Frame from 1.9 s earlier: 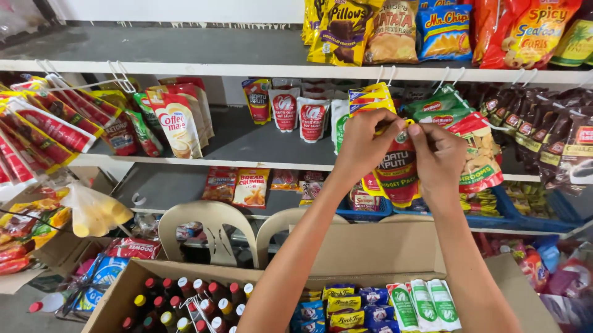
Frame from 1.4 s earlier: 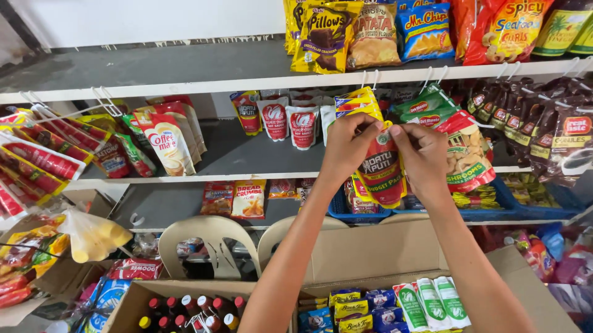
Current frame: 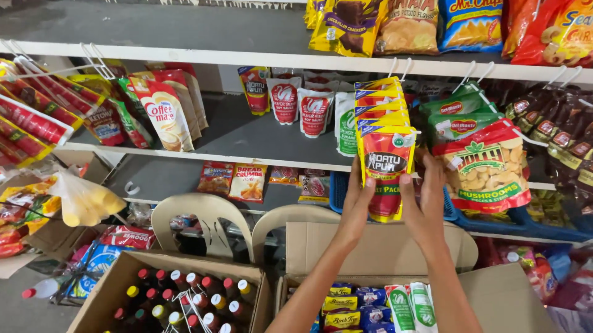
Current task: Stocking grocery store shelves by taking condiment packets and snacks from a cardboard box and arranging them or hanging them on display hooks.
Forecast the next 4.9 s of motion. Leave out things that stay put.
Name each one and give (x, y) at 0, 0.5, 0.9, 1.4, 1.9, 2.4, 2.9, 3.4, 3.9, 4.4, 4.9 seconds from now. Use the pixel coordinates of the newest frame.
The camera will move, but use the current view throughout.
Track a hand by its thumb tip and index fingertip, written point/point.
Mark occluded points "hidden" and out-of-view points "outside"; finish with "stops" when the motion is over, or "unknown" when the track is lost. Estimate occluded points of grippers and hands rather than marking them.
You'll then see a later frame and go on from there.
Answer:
red and yellow Datu Puti soy sauce pouch: (385, 173) (385, 175) (381, 175) (393, 185) stops
left hand: (376, 179)/(361, 154) (352, 154)/(367, 142) (352, 152)/(353, 138) (358, 189)/(360, 176) (366, 304)/(371, 307) outside outside outside outside outside outside/(410, 329)
right hand: (404, 178)/(423, 155) (424, 168)/(408, 143) (397, 168)/(405, 143) (408, 204)/(405, 186) outside outside outside outside/(435, 328) (425, 325)/(420, 325) (437, 325)/(430, 322) (443, 327)/(426, 320)

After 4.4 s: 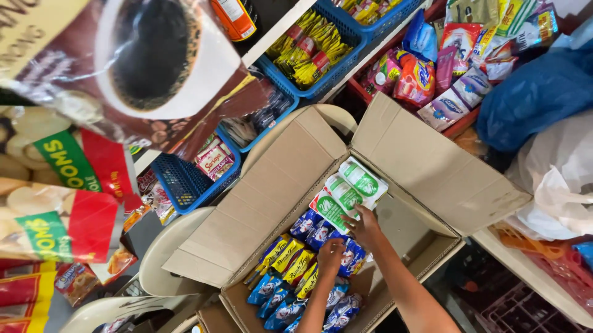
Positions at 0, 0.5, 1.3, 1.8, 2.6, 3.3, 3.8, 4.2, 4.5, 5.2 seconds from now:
white wire display hook: (308, 327) (308, 327) (308, 327) (307, 307) outside (221, 295) outside outside outside outside
left hand: (343, 247)/(345, 242) (341, 240)/(336, 233) (320, 321)/(311, 315) (327, 322)/(323, 320) unknown
right hand: (355, 205)/(352, 205) (359, 204)/(349, 206) (336, 269)/(336, 267) (328, 307)/(330, 314) outside (213, 286)/(215, 284) (41, 323)/(36, 320) outside outside outside

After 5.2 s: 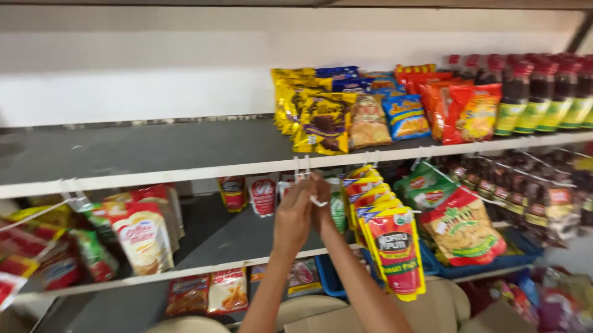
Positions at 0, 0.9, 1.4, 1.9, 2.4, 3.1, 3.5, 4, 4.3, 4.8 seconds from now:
white wire display hook: (307, 183) (317, 192) (311, 190) stops
left hand: (310, 199)/(312, 186) (321, 206)/(324, 193) (329, 225)/(322, 199) (421, 318)/(420, 299) outside outside outside outside outside outside
right hand: (305, 179)/(304, 184) (308, 175)/(305, 174) (328, 248)/(323, 238) outside/(479, 326) outside outside outside outside outside outside

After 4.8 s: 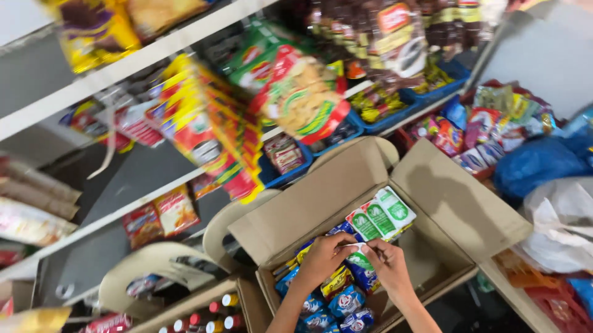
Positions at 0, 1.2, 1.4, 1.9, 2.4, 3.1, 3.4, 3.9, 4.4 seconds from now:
green and white Silver Swan vinegar pouch: (358, 259) (157, 245) (141, 229) (134, 218) (144, 181) (133, 144) (128, 136) (137, 125) (139, 122)
left hand: (355, 248)/(354, 243) (90, 248)/(100, 243) (43, 239)/(56, 233) (25, 221)/(44, 216) (52, 173)/(58, 167) (35, 129)/(44, 129) (43, 128)/(51, 130) (111, 147)/(111, 140) (217, 205)/(218, 202)
right hand: (363, 248)/(362, 253) (134, 235)/(137, 236) (103, 218)/(111, 220) (67, 210)/(82, 215) (92, 160)/(99, 163) (66, 118)/(76, 120) (78, 124)/(90, 122) (137, 151)/(141, 143) (234, 209)/(235, 206)

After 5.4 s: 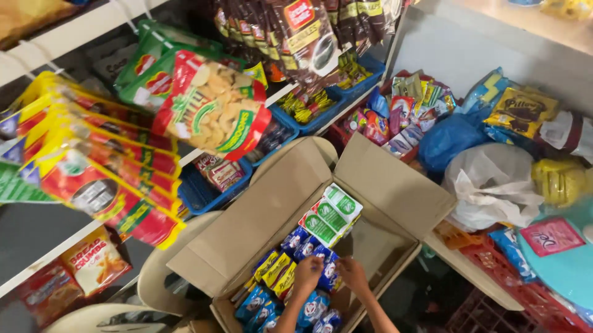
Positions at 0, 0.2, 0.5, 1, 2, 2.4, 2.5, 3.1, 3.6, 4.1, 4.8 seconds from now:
green and white Silver Swan vinegar pouch: (342, 202) (342, 202) (342, 202) (340, 207) (351, 225) (356, 230) (358, 239) (330, 290) outside outside (19, 307)
left hand: (323, 264)/(323, 262) (339, 251)/(338, 245) (357, 235)/(355, 223) (355, 229)/(351, 218) (348, 226)/(342, 213) (349, 223)/(349, 222) (351, 227)/(351, 225) (318, 288)/(316, 281) outside outside outside
right hand: (337, 263)/(336, 261) (352, 248)/(350, 247) (357, 238)/(355, 238) (358, 211)/(358, 216) (356, 214)/(350, 217) (363, 225)/(360, 218) (364, 230)/(361, 225) (331, 285)/(329, 280) outside outside outside

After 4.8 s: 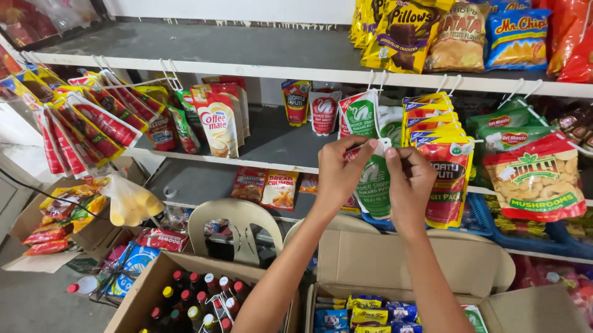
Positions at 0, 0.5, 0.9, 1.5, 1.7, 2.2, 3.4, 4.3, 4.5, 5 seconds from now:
green and white Silver Swan vinegar pouch: (373, 179) (368, 170) (363, 147) (365, 128) (365, 127) (358, 124) (351, 122) hidden hidden hidden
left hand: (373, 142)/(371, 142) (365, 129)/(365, 129) (364, 104)/(362, 105) (364, 85)/(359, 85) (361, 90)/(357, 90) (355, 126)/(356, 124) (379, 284)/(379, 293) outside outside outside
right hand: (389, 150)/(388, 161) (380, 138)/(379, 145) (376, 114)/(376, 121) (375, 93)/(374, 101) (374, 95)/(374, 103) (366, 133)/(363, 133) (410, 313)/(407, 316) outside outside outside

